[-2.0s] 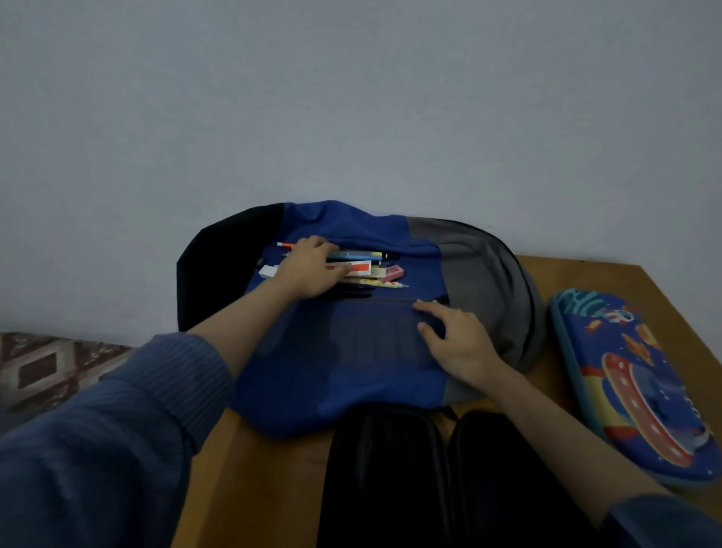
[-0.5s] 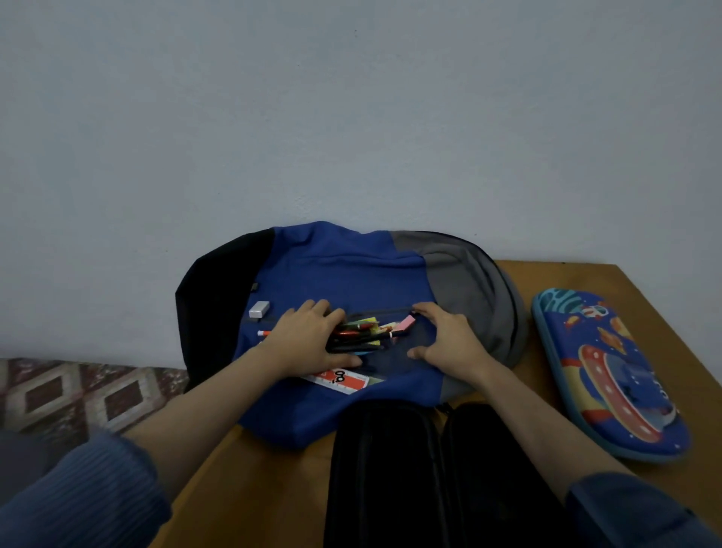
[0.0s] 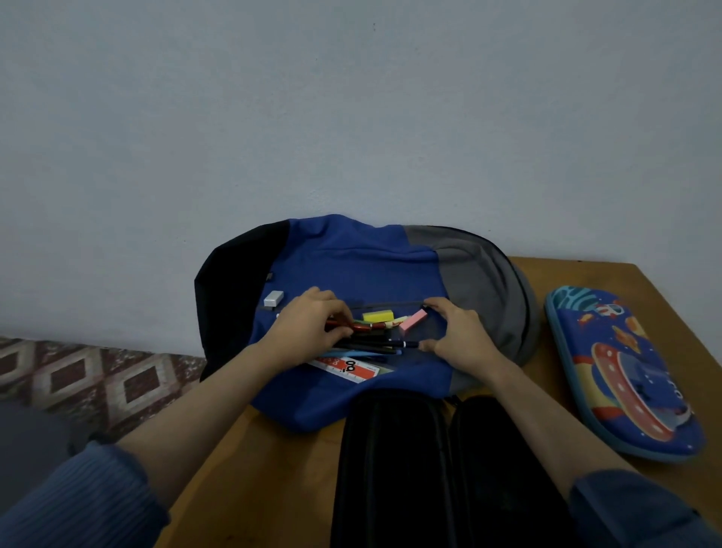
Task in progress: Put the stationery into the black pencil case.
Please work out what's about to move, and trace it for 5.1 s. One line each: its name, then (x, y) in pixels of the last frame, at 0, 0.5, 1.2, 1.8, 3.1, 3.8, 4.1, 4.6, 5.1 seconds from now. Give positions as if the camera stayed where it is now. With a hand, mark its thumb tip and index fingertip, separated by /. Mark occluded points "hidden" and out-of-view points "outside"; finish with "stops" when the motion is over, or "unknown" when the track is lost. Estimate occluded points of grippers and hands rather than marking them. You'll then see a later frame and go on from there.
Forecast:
black pen with silver band: hidden (382, 346) (368, 310) (391, 373) (375, 505) (393, 530) (415, 547) hidden hidden
thick black marker: (363, 336) (345, 344) stops
left hand: (350, 327)/(352, 316) (359, 346)/(362, 328) (350, 308)/(359, 297) (339, 382)/(343, 371) (375, 504)/(371, 489) (390, 484)/(395, 522) (414, 532)/(401, 531) (393, 471)/(388, 434) (319, 359)/(323, 345)
right hand: (417, 344)/(422, 298) (422, 340)/(423, 300) (417, 343)/(421, 303) (407, 379)/(424, 385) (406, 470)/(410, 496) (451, 445)/(444, 462) (456, 471)/(450, 407) (454, 471)/(446, 400) (453, 469)/(447, 399)

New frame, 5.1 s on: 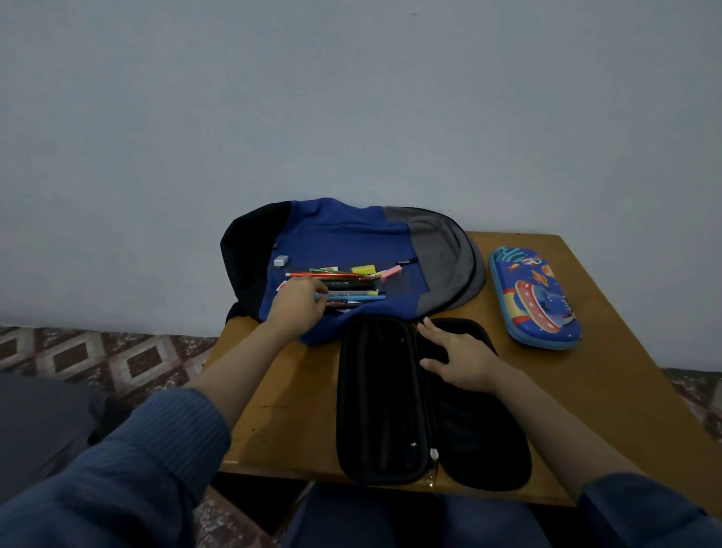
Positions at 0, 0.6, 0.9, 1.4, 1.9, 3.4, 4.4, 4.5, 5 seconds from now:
blue patterned pencil: (345, 298) (353, 305) (353, 286) (342, 297) (350, 342) (406, 408) stops
green patterned pencil: (329, 271) (329, 271) (329, 271) (329, 271) (329, 271) (329, 271) (351, 266) (353, 267) (355, 235)
left hand: (322, 293)/(324, 286) (335, 302)/(335, 298) (336, 284)/(331, 285) (335, 272)/(329, 257) (339, 316)/(326, 289) (372, 349)/(369, 341) (330, 271)/(338, 262) (333, 268)/(339, 260) (343, 253)/(339, 250)

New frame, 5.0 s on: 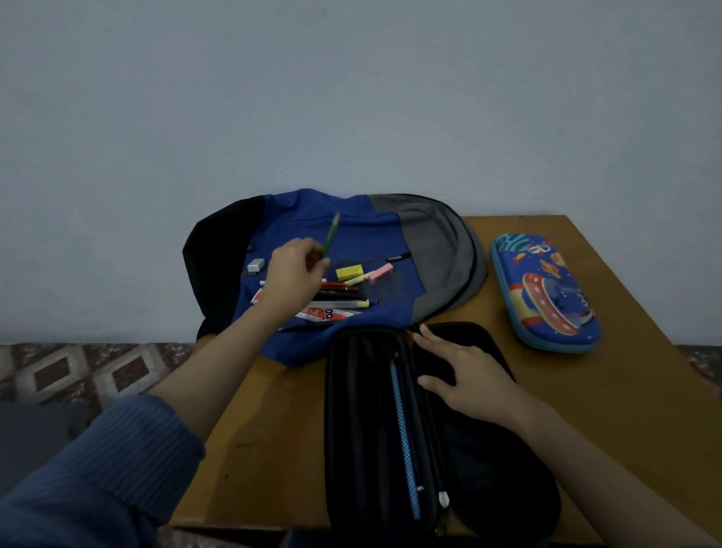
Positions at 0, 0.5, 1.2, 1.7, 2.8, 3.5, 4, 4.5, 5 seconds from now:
green patterned pencil: (329, 240) (330, 339) (375, 409) (384, 425) (410, 442) stops
dark pencil with red end: hidden hidden hidden hidden hidden (326, 292) (330, 288) (331, 284) (316, 256)
left hand: (322, 256)/(319, 252) (340, 336)/(316, 266) (363, 390)/(362, 351) (375, 414)/(384, 413) (374, 387)/(361, 371) (294, 293)/(296, 284) (303, 285)/(305, 276) (304, 298)/(297, 280) (296, 255)/(294, 250)

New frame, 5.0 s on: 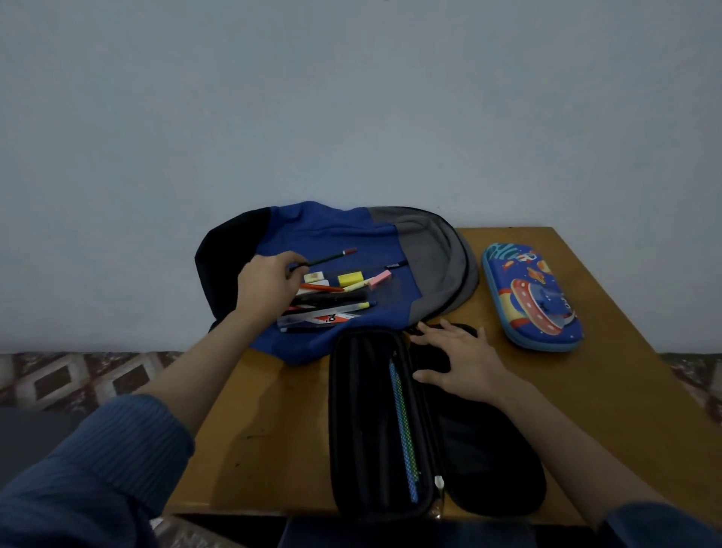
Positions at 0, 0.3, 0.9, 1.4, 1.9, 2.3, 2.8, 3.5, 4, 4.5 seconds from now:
dark pencil with red end: (320, 261) (300, 302) (324, 338) (355, 374) (377, 427) (395, 435) stops
black pencil with purple eraser: hidden hidden (322, 310) (322, 310) (322, 310) (322, 310) (322, 309) (327, 310) (321, 307) (311, 334)
left hand: (302, 260)/(300, 256) (303, 288)/(304, 284) (324, 332)/(296, 290) (350, 365)/(334, 325) (377, 380)/(374, 401) (389, 402)/(370, 374) (274, 311)/(270, 302) (283, 318)/(282, 309) (281, 302)/(282, 301) (283, 286)/(282, 282)

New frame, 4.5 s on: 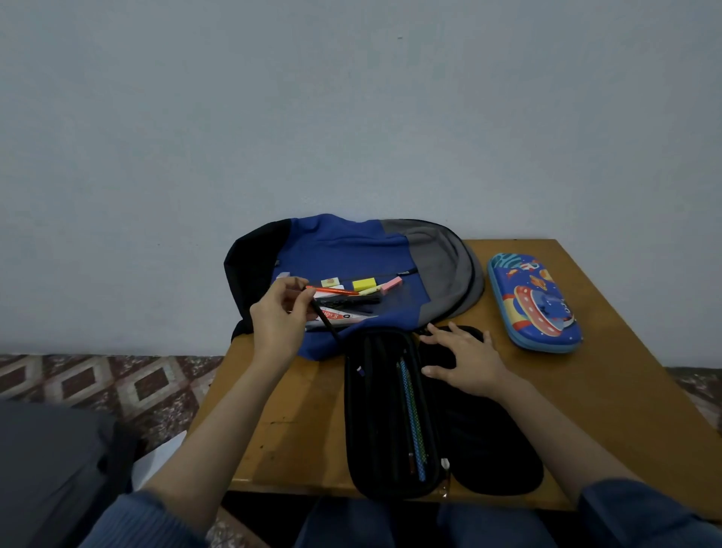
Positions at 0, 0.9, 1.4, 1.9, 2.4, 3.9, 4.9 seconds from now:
black pencil with purple eraser: (331, 329) (384, 411) (359, 361) (372, 381) (409, 422) (410, 428) (410, 428)
yellow patterned pencil: (361, 293) (361, 293) (361, 293) (361, 293) (361, 293) (361, 294) (345, 343)
thick black marker: (341, 299) (341, 299) (341, 299) (341, 299) (341, 299) (336, 282) (331, 283)
left hand: (306, 286)/(306, 282) (366, 356)/(358, 355) (356, 350)/(355, 354) (374, 368)/(372, 376) (409, 394)/(401, 405) (356, 294)/(352, 290) (348, 352)/(347, 345)

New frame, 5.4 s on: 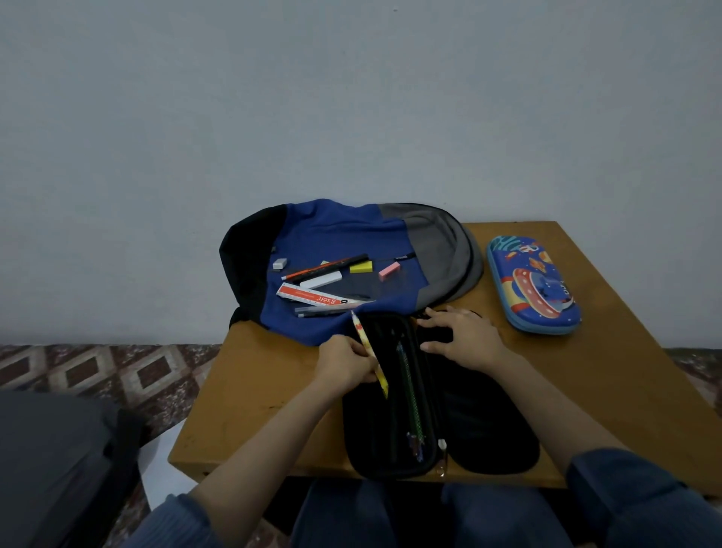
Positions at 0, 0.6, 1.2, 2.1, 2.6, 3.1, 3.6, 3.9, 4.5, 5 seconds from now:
yellow patterned pencil: (370, 355) (397, 399) stops
black and clear pen: (328, 313) (328, 313) (328, 313) (328, 313) (324, 313) (332, 313) (435, 304) (448, 316) (436, 345) (441, 382)
left hand: (374, 362)/(375, 361) (385, 399)/(390, 400) (392, 383)/(387, 376) (318, 345)/(303, 319) (313, 347)/(305, 321) (313, 347)/(305, 323) (358, 353)/(342, 321) (364, 371)/(361, 339) (352, 365)/(358, 340) (351, 365)/(358, 339)
right hand: (419, 342)/(414, 317) (419, 341)/(415, 316) (419, 341)/(416, 315) (421, 340)/(416, 317) (338, 314)/(334, 309) (331, 310)/(329, 298) (433, 287)/(438, 245) (451, 297)/(454, 265) (430, 328)/(428, 302) (433, 346)/(427, 339)

